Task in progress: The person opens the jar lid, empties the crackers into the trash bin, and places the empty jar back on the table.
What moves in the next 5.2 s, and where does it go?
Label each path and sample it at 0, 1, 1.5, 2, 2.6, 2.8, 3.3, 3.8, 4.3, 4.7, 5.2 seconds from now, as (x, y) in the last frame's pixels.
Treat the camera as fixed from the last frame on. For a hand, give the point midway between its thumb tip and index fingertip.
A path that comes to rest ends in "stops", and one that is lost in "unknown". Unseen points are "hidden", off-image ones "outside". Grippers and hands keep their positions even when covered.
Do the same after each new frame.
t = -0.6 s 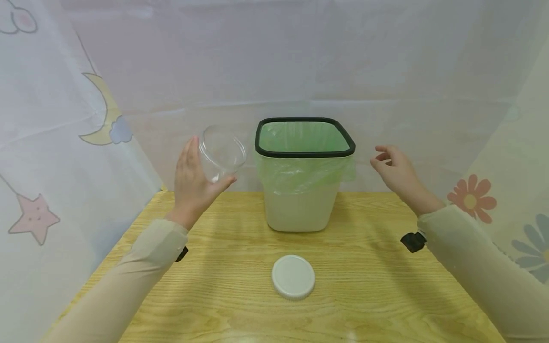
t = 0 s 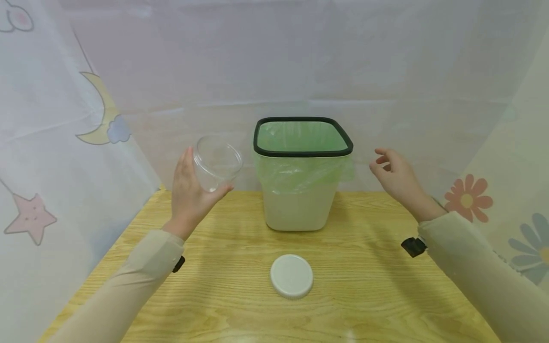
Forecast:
clear plastic jar: (216, 164) (216, 183) (216, 189) (218, 194) (222, 201) (223, 205) (226, 211) (228, 216) (229, 221) (231, 226) (233, 230)
left hand: (217, 167) (218, 186) (217, 194) (220, 198) (223, 205) (225, 208) (227, 214) (228, 219) (230, 223) (231, 227) (233, 231)
right hand: (380, 154) (381, 163) (378, 168) (379, 171) (377, 177) (377, 178) (375, 182) (374, 186) (374, 189) stops

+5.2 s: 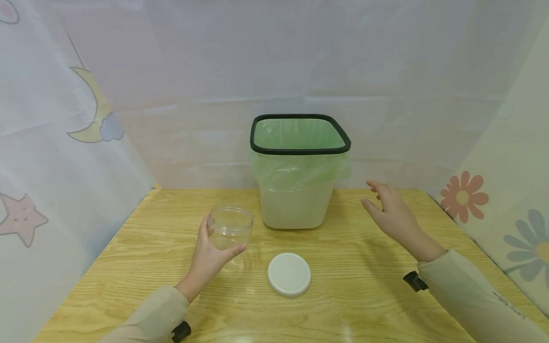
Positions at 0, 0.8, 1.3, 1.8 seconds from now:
clear plastic jar: (230, 229) (233, 236) (234, 240) (231, 245)
left hand: (230, 230) (232, 237) (233, 241) (229, 248)
right hand: (372, 191) (372, 194) (371, 198) (369, 206)

